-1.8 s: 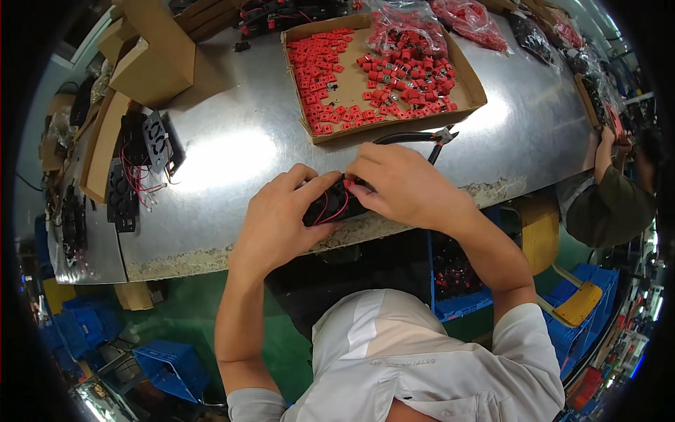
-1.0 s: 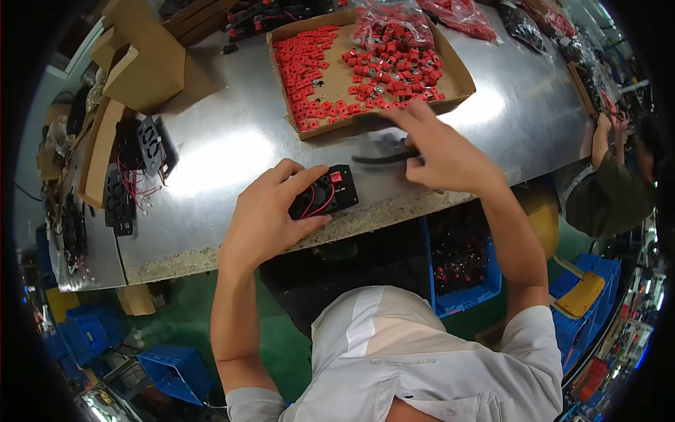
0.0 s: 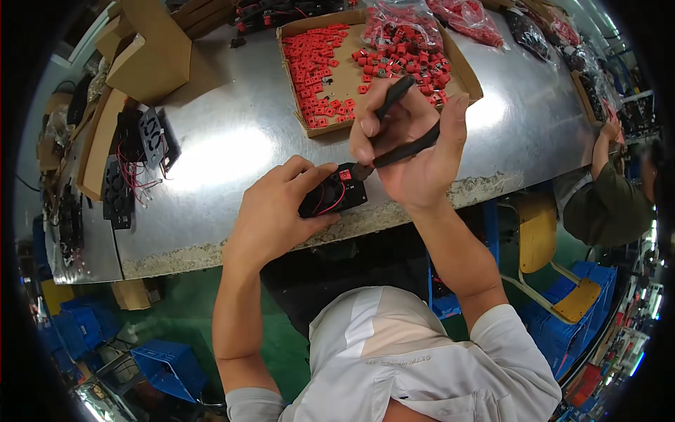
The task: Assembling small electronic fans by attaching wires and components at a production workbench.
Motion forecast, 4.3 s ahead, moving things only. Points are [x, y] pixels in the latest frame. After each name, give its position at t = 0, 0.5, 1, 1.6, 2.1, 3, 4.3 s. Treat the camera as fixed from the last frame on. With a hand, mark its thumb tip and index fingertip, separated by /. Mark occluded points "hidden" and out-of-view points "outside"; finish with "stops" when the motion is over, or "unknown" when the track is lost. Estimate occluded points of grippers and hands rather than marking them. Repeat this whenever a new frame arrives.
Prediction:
black-handled cutting pliers: [388, 142] [379, 144] [383, 147] [389, 152] [390, 165] [353, 178] [377, 148]
black dual-fan assembly with wires: [322, 195] [322, 197] [321, 195] [323, 194] [325, 195] [308, 194] [335, 202]
left hand: [330, 218]/[332, 170] [330, 218]/[332, 169] [331, 219]/[332, 169] [332, 217]/[331, 168] [333, 218]/[331, 169] [309, 214]/[329, 171] [340, 222]/[332, 172]
right hand: [481, 92]/[371, 102] [456, 93]/[351, 123] [474, 113]/[365, 110] [482, 127]/[374, 98] [477, 147]/[374, 112] [414, 189]/[338, 200] [462, 121]/[353, 105]

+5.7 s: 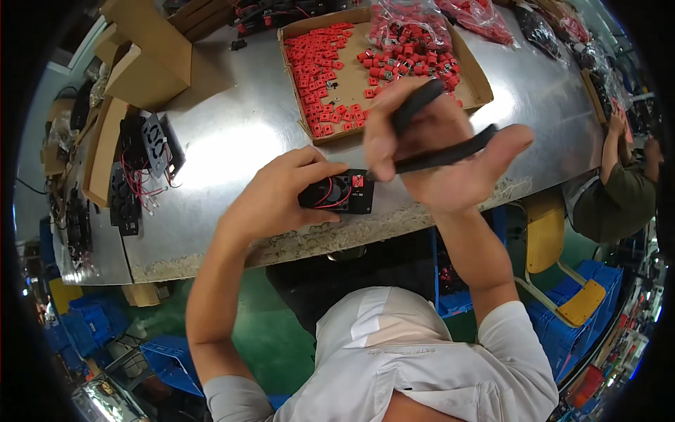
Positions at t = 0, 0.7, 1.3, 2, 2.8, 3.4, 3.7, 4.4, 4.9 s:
black-handled cutting pliers: [417, 148] [389, 152] [411, 175] [404, 181] [553, 197] [461, 154] [466, 146] stops
black dual-fan assembly with wires: [325, 192] [340, 202] [333, 198] [334, 196] [376, 203] hidden hidden hidden hidden
black dual-fan assembly with wires: [158, 146] [158, 146] [158, 146] [158, 146] [158, 146] [158, 146] [161, 140] [125, 163] [274, 177]
left hand: [330, 224]/[345, 175] [344, 222]/[340, 174] [349, 223]/[335, 176] [351, 220]/[336, 174] [382, 217]/[396, 172] [352, 128]/[346, 100] [162, 142]/[148, 134] [112, 180]/[123, 131] [244, 171]/[287, 127]
right hand: [542, 140]/[360, 115] [496, 122]/[363, 89] [522, 204]/[394, 126] [501, 205]/[382, 130] [595, 245]/[482, 123] [436, 180]/[444, 119] [442, 158]/[441, 116] [372, 58]/[373, 48] [384, 170]/[378, 142]

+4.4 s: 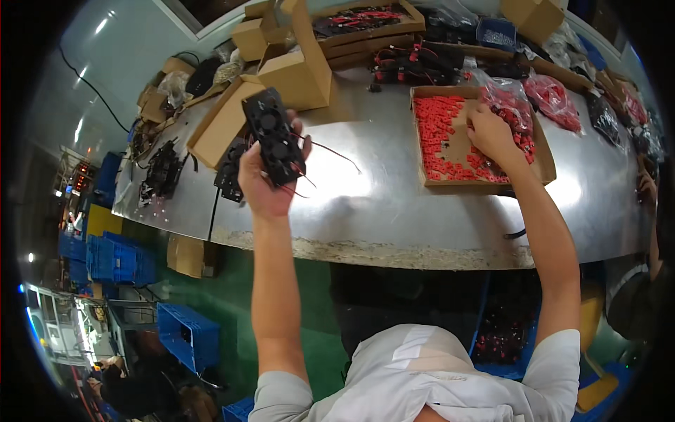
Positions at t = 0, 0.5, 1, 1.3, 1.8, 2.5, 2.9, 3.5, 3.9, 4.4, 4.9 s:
black dual-fan assembly with wires: [274, 137] [404, 190] [389, 203] [411, 247] [421, 228] [395, 216] [414, 219] [403, 238] [406, 241] [415, 234] [435, 233]
red socket connector: hidden [481, 200] hidden hidden hidden hidden hidden [431, 211] [423, 212] [432, 217] hidden
left hand: [257, 144]/[275, 113] [382, 179]/[414, 161] [385, 214]/[375, 179] [348, 263]/[364, 192] [407, 250]/[435, 213] [388, 204]/[391, 182] [387, 202]/[379, 167] [393, 223]/[407, 186] [397, 250]/[398, 200] [427, 266]/[418, 204] [427, 252]/[439, 215]
right hand: [471, 128]/[472, 120] [471, 208]/[470, 189] [441, 219]/[436, 205] [454, 230]/[450, 217] [434, 222]/[437, 192] [402, 257]/[408, 250] [419, 268]/[429, 246] [429, 224]/[430, 202] [425, 225]/[426, 208] [433, 232]/[441, 213] [452, 230]/[453, 213]

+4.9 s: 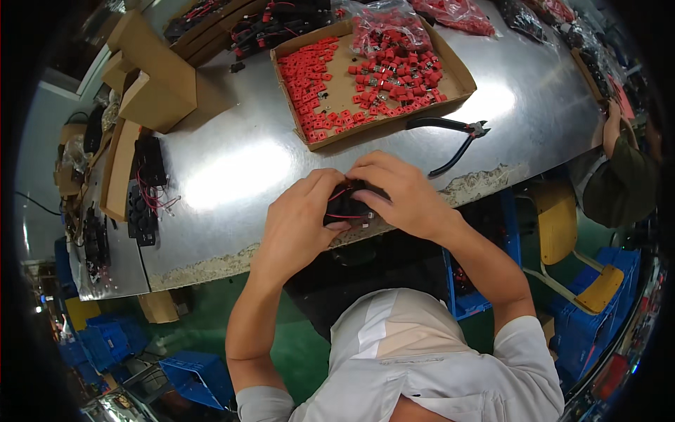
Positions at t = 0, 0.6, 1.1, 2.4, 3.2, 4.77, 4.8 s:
black dual-fan assembly with wires: [343, 205] [331, 207] [331, 207] [329, 201] [328, 204] [332, 208] [333, 207]
small red square plate: hidden hidden hidden [378, 162] [378, 162] [350, 185] [350, 186]
left hand: [347, 225]/[344, 180] [338, 231]/[336, 180] [337, 231]/[333, 179] [342, 225]/[333, 177] [345, 228]/[334, 180] [335, 233]/[337, 181] [336, 233]/[338, 181]
right hand: [366, 191]/[360, 172] [356, 197]/[352, 181] [357, 201]/[349, 183] [381, 164]/[374, 154] [362, 223]/[356, 203] [362, 195]/[357, 182] [364, 196]/[358, 183]

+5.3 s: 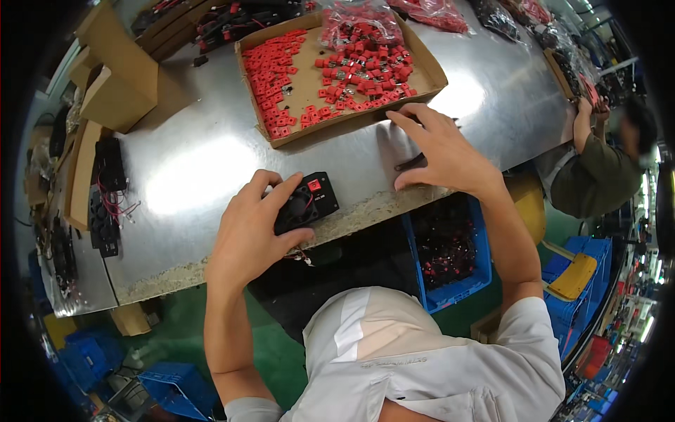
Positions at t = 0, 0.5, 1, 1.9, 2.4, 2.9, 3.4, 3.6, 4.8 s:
black-handled cutting pliers: [427, 142] [427, 133] [347, 169] [322, 180] [324, 185] [324, 185] [322, 188] [320, 189] [296, 202]
right hand: [397, 184]/[390, 117] [428, 134]/[416, 107] [458, 100]/[348, 114] [458, 124]/[333, 107] [457, 133]/[337, 111] [458, 132]/[341, 107] [459, 131]/[341, 107] [459, 129]/[342, 106] [437, 148]/[322, 144]

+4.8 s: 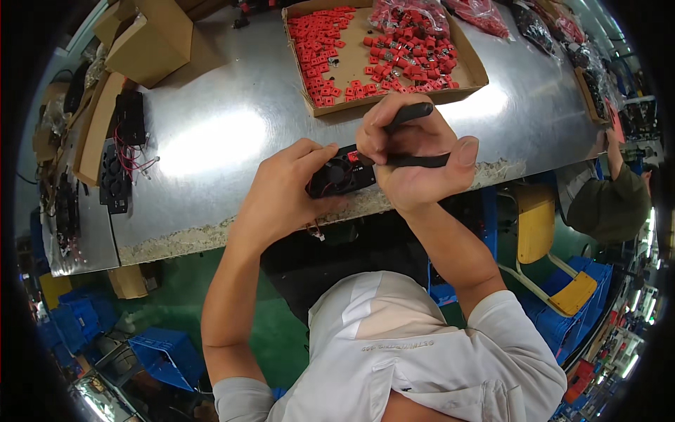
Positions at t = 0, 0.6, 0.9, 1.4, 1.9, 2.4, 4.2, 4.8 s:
black-handled cutting pliers: [403, 146] [372, 208] [409, 85] [447, 174] [419, 122] [409, 123] [401, 122] [408, 137]
left hand: [337, 200]/[335, 148] [316, 199]/[350, 161] [318, 198]/[345, 151] [339, 199]/[341, 145] [344, 194]/[339, 143] [345, 194]/[339, 143] [344, 193]/[339, 144] [343, 202]/[344, 152]
right hand: [494, 135]/[377, 114] [431, 233]/[351, 228] [537, 68]/[364, 105] [540, 177]/[472, 118] [511, 98]/[403, 59] [500, 101]/[391, 64] [485, 82]/[370, 64] [490, 134]/[371, 125]

